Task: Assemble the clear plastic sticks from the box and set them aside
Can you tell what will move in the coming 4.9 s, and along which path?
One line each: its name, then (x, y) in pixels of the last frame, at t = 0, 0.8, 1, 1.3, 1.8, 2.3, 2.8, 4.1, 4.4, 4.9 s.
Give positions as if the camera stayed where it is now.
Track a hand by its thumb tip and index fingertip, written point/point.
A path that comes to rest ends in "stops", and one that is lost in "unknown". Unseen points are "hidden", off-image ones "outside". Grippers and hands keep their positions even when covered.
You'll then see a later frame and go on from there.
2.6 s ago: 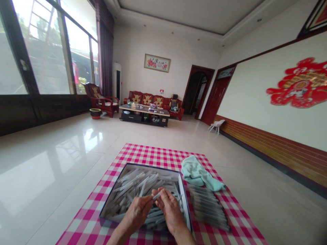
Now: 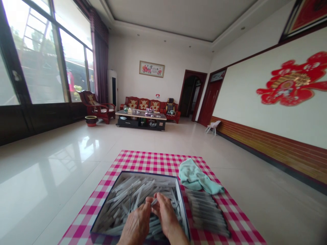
clear plastic pen tube: (154, 202) (153, 195) (161, 192) (205, 202) (205, 234) (206, 230) hidden hidden hidden hidden
left hand: (147, 210)/(153, 205) (146, 207)/(147, 190) (151, 208)/(146, 187) (151, 208)/(149, 189) (150, 209)/(150, 192) (144, 202)/(145, 193) (141, 202)/(144, 194) (139, 194)/(141, 196) (141, 194)/(142, 194) (142, 195)/(144, 198)
right hand: (158, 191)/(156, 196) (148, 200)/(146, 203) (164, 187)/(162, 189) (204, 198)/(200, 195) (216, 237)/(205, 234) (215, 234)/(206, 228) (171, 218)/(165, 218) (157, 209)/(153, 211) (155, 209)/(150, 211) (160, 203)/(156, 205)

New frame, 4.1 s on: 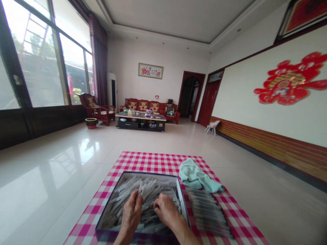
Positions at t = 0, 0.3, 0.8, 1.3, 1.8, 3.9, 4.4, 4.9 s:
clear plastic pen tube: (139, 191) (141, 192) (142, 193) (150, 198) (152, 199) (148, 198) (150, 199) (151, 199)
left hand: (142, 192)/(143, 195) (143, 192)/(144, 193) (144, 193)/(146, 196) (150, 201)/(154, 192) (151, 204)/(157, 196) (149, 201)/(153, 192) (149, 202)/(153, 194) (152, 202)/(157, 200)
right hand: (159, 207)/(155, 210) (156, 207)/(152, 209) (161, 201)/(158, 203) (168, 186)/(171, 182) (165, 187)/(167, 183) (151, 209)/(152, 207) (161, 195)/(160, 195) (160, 195)/(159, 194)

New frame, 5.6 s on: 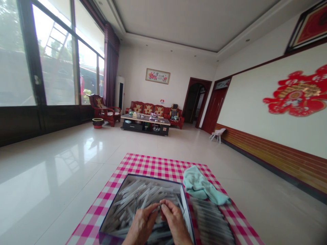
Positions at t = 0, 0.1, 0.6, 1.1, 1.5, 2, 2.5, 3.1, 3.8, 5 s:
clear plastic pen tube: (157, 208) (157, 208) (158, 209) (157, 211) (158, 211) (157, 214) (157, 212) (158, 213) (158, 213) (145, 202)
left hand: (157, 211)/(162, 213) (157, 211)/(163, 212) (156, 213)/(156, 224) (158, 212)/(154, 225) (157, 213)/(151, 223) (158, 214)/(152, 227) (157, 214)/(151, 225) (157, 214)/(151, 224) (157, 215)/(152, 228) (144, 196)/(148, 199)
right hand: (162, 204)/(159, 202) (162, 205)/(159, 203) (162, 206)/(158, 205) (162, 205)/(158, 209) (162, 207)/(158, 209) (160, 205)/(160, 214) (162, 204)/(159, 211) (162, 204)/(160, 212) (162, 204)/(161, 214) (163, 200)/(159, 215)

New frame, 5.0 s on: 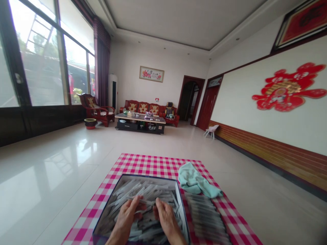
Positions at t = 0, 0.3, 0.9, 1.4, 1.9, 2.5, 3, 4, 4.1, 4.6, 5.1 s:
clear plastic pen tube: (140, 201) (118, 190) (135, 196) (149, 200) (152, 205) (153, 208) (153, 211) (154, 208) (154, 209) (153, 208) (154, 202)
left hand: (138, 195)/(142, 198) (122, 187)/(126, 189) unknown
right hand: (158, 198)/(154, 213) (151, 211)/(147, 211) (144, 208)/(140, 210) (157, 200)/(156, 200) (162, 201)/(158, 198) (159, 202)/(156, 200) (158, 206)/(155, 206) (157, 203)/(154, 204) (157, 203)/(153, 205) (156, 202)/(152, 204) (155, 206)/(155, 197)

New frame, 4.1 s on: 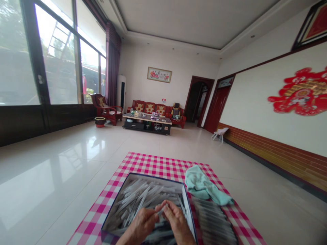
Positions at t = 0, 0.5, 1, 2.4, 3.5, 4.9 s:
clear plastic pen tube: (161, 210) (160, 209) (161, 203) (215, 235) hidden hidden
left hand: (160, 212)/(158, 228) (156, 213)/(157, 224) (156, 208)/(158, 216) (155, 209)/(156, 201) (152, 208)/(155, 207) (151, 202)/(152, 198)
right hand: (164, 205)/(160, 207) (163, 204)/(159, 206) (163, 208)/(162, 198) (217, 237)/(206, 227) (186, 225)/(180, 224) (162, 224)/(159, 225)

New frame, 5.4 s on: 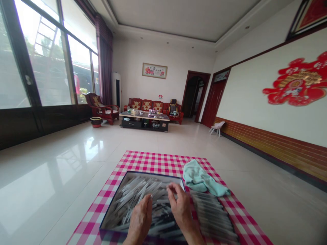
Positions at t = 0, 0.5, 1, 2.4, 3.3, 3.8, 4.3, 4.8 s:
clear plastic pen tube: (150, 198) (154, 200) (156, 201) (150, 199) (148, 198) (127, 193) (129, 194) (129, 195)
left hand: (150, 200)/(153, 197) (154, 201)/(158, 199) (156, 203)/(159, 201) (152, 199)/(155, 195) (151, 197)/(153, 194) (130, 192)/(131, 189) (131, 193)/(133, 190) (132, 194)/(134, 191)
right hand: (169, 189)/(167, 188) (176, 182)/(175, 183) (174, 183)/(175, 182) (163, 221)/(158, 218) (173, 204)/(163, 201) (144, 214)/(134, 215) (148, 203)/(142, 202) (140, 201)/(138, 206)

